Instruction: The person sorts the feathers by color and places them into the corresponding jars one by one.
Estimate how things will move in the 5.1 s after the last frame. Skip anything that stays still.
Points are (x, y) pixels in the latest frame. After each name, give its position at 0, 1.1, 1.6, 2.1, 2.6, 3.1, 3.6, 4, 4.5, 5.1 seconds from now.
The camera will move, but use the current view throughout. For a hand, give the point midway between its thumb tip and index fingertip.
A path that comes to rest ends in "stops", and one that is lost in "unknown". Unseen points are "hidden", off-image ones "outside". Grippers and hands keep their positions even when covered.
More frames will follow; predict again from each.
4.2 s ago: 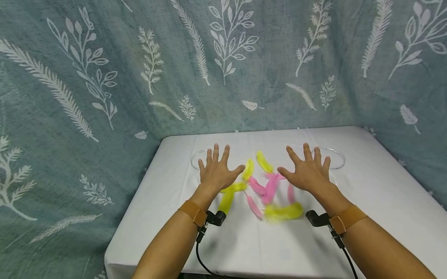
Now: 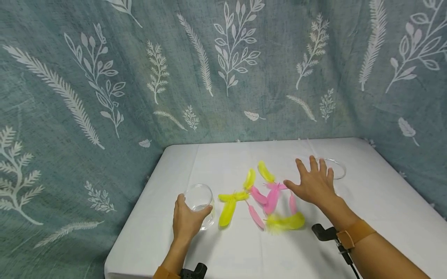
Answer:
slim pale pink feather: (293, 204) (293, 204) (293, 204) (293, 204) (293, 204) (292, 205) (289, 202) (289, 187) (283, 175) (268, 165)
right hand: (295, 170) (296, 178) (298, 191) (299, 198) (299, 198) (297, 199) (298, 195) (297, 182) (292, 168) (278, 161)

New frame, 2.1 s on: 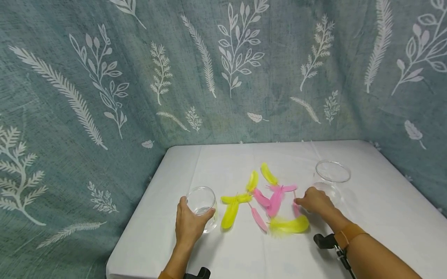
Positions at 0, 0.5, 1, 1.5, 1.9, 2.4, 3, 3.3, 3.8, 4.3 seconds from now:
slim pale pink feather: (296, 208) (296, 208) (296, 208) (292, 205) (293, 190) (287, 177) (272, 167) (260, 166) (242, 166) (231, 169)
right hand: (303, 201) (303, 200) (301, 202) (302, 198) (301, 184) (296, 171) (281, 163) (270, 162) (252, 161) (242, 165)

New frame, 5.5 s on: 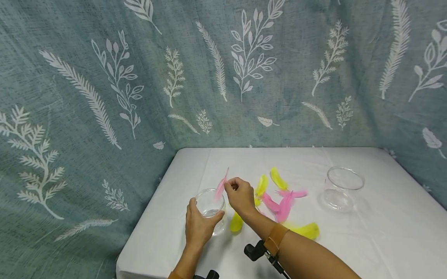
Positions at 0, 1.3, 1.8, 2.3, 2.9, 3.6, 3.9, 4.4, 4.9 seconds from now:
slim pale pink feather: (220, 189) (217, 213) stops
right hand: (231, 183) (224, 199) (230, 191) (244, 180) (263, 173) (293, 164) (302, 166) (311, 171) (310, 177)

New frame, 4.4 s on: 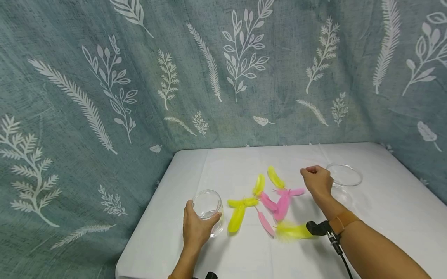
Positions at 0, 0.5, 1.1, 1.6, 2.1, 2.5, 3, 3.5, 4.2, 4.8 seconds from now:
pink feather: (295, 192) (295, 192) (295, 192) (293, 192) (293, 191) (293, 186) (295, 173) (292, 168) (275, 164) (257, 167)
right hand: (306, 168) (306, 175) (307, 186) (307, 189) (307, 187) (306, 179) (308, 167) (305, 162) (289, 158) (272, 159)

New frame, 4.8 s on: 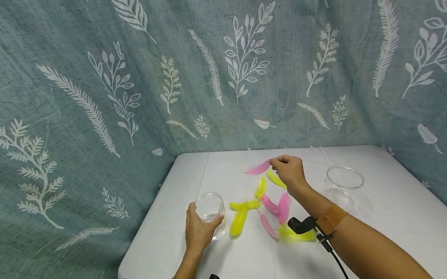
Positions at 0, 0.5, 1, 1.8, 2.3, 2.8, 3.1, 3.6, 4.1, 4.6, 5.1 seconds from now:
pink feather: (259, 169) (244, 173) (228, 185) (215, 204) (215, 209) (218, 215) stops
right hand: (274, 161) (259, 164) (243, 175) (230, 192) (227, 198) (226, 202) (229, 200) (240, 191) (252, 182) (266, 175) (282, 168)

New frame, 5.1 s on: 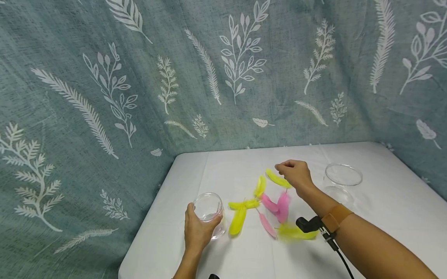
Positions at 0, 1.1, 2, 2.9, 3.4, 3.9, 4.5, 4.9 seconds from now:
right hand: (280, 166) (300, 174) (295, 189) (292, 196) (294, 199) (293, 195) (292, 200) (293, 199)

